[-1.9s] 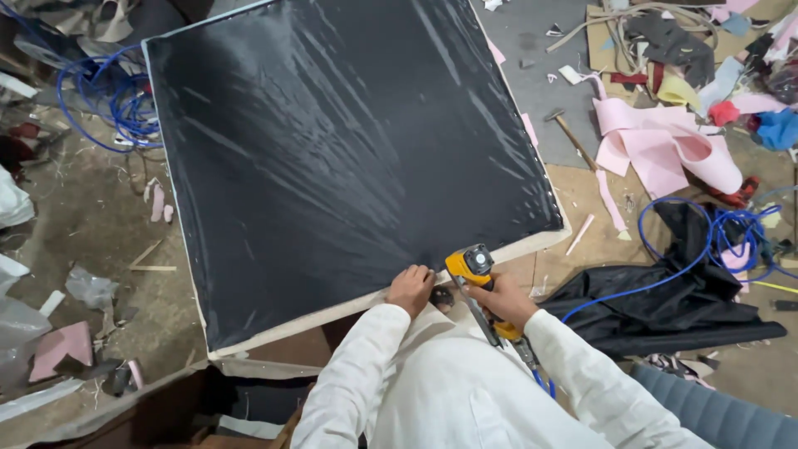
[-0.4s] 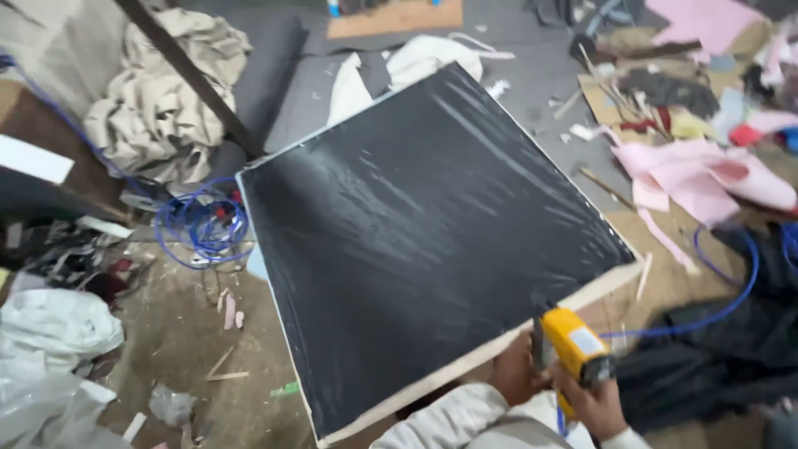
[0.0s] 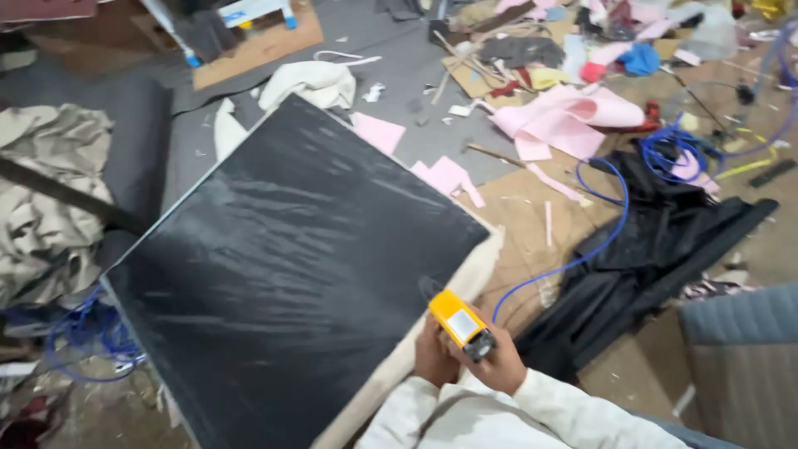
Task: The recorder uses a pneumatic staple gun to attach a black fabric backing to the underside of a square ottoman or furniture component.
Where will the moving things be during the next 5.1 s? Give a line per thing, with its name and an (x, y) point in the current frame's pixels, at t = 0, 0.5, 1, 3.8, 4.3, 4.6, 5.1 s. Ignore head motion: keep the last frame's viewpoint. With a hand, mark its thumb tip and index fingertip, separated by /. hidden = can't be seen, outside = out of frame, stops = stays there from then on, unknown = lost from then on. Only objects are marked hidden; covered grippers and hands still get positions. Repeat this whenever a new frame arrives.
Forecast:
yellow pneumatic staple gun: (459, 324) (637, 268) (636, 280) hidden outside outside outside
left hand: (460, 325)/(452, 310) (587, 272)/(568, 238) (584, 289)/(558, 269) outside outside outside outside
right hand: (455, 344)/(455, 317) (608, 288)/(628, 243) (604, 300)/(602, 293) unknown

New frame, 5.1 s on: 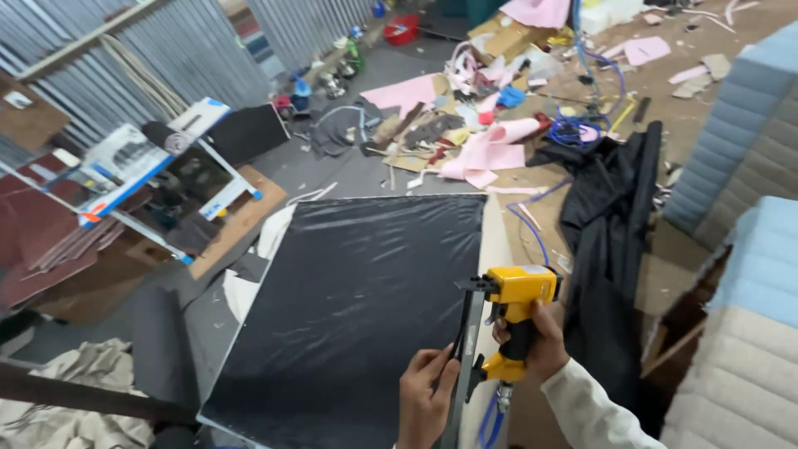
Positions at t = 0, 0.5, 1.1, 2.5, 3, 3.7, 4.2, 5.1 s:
yellow pneumatic staple gun: (517, 297) (556, 248) (500, 208) (540, 188) (520, 249) (483, 269) (490, 220) (517, 374)
left hand: (454, 361)/(449, 345) (418, 367)/(436, 354) (478, 263)/(492, 255) (417, 320)/(408, 321) (478, 304)/(473, 297) (479, 312)/(473, 298) (471, 349)/(462, 337) outside
right hand: (542, 303)/(507, 301) (575, 256)/(535, 262) (518, 207)/(498, 232) (547, 206)/(543, 201) (526, 260)/(534, 261) (494, 276)/(492, 269) (500, 230)/(508, 226) (520, 399)/(515, 382)

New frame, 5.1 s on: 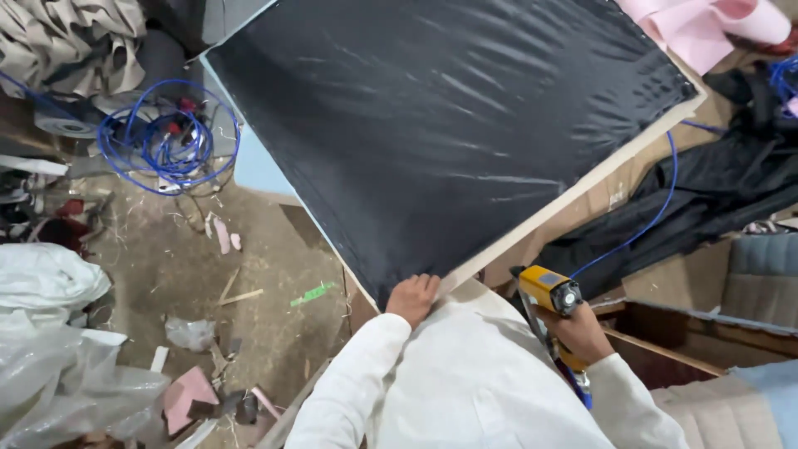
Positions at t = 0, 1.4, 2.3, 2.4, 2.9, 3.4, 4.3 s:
yellow pneumatic staple gun: (549, 291) (523, 296) (487, 272) (486, 272) (487, 264) (556, 214) (484, 298)
left hand: (428, 290)/(431, 282) (436, 282)/(439, 276) (439, 288)/(443, 282) (440, 287)/(442, 281) (438, 288)/(441, 282) (437, 286)/(441, 279) (402, 309)/(404, 301)
right hand: (533, 309)/(538, 291) (511, 316)/(517, 300) (485, 292)/(495, 287) (484, 291)/(495, 285) (485, 285)/(496, 280) (547, 229)/(562, 230) (477, 320)/(482, 315)

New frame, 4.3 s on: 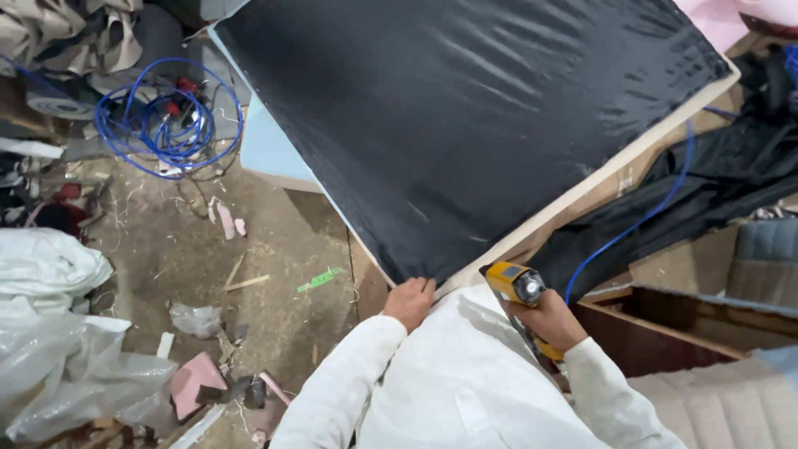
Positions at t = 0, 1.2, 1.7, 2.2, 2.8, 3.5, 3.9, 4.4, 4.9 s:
yellow pneumatic staple gun: (515, 283) (499, 299) (496, 299) (513, 292) (570, 262) (570, 272) (533, 276) (470, 287) (468, 297)
black fabric backing: (461, 94) (453, 98) (454, 101) (445, 101) (496, 103) (517, 98) (499, 98) (464, 97) (443, 113)
left hand: (427, 294)/(430, 286) (433, 294)/(432, 287) (432, 293)/(432, 292) (441, 287)/(440, 281) (443, 300)/(442, 290) (437, 298)/(437, 289) (436, 297)/(438, 287) (433, 293)/(437, 290) (436, 300)/(439, 293)
right hand: (509, 305)/(513, 300) (486, 321)/(498, 305) (484, 322)/(497, 308) (501, 315)/(510, 300) (566, 288)/(567, 273) (568, 295)/(568, 278) (534, 300)/(538, 289) (465, 311)/(474, 300) (459, 318)/(473, 308)

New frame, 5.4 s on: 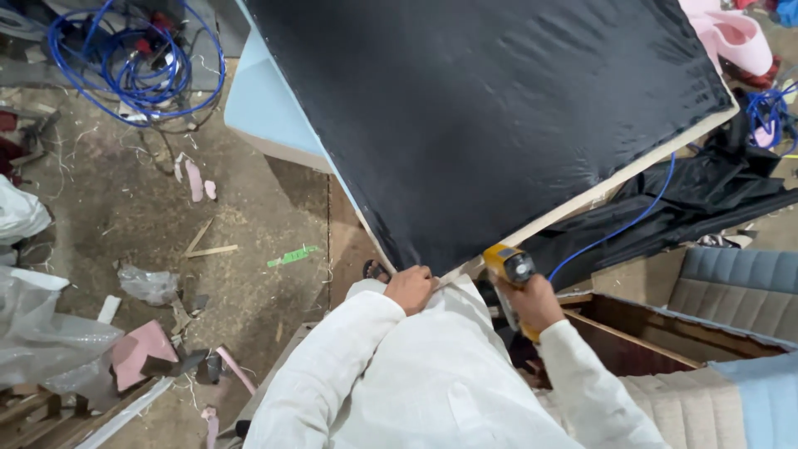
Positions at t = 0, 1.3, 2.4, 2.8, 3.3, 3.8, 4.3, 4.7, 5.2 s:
yellow pneumatic staple gun: (509, 264) (454, 281) (421, 266) (425, 256) (436, 278) (424, 277) (422, 270) (418, 267) (422, 247)
black fabric backing: (486, 100) (479, 103) (479, 103) (479, 103) (464, 88) (454, 77) (441, 72) (447, 67) (447, 67)
left hand: (433, 286)/(434, 284) (386, 283)/(384, 280) (373, 284)/(373, 283) (373, 281)/(371, 279) (395, 253)/(370, 234) (395, 252)/(372, 238) (395, 251)/(373, 238) (375, 239)/(368, 236) (345, 246)/(345, 247)
right hand: (495, 280)/(507, 282) (447, 304)/(450, 289) (415, 288)/(426, 276) (421, 282)/(428, 269) (450, 279)/(433, 258) (441, 273)/(422, 257) (440, 269)/(417, 254) (437, 268)/(417, 251) (440, 252)/(424, 234)

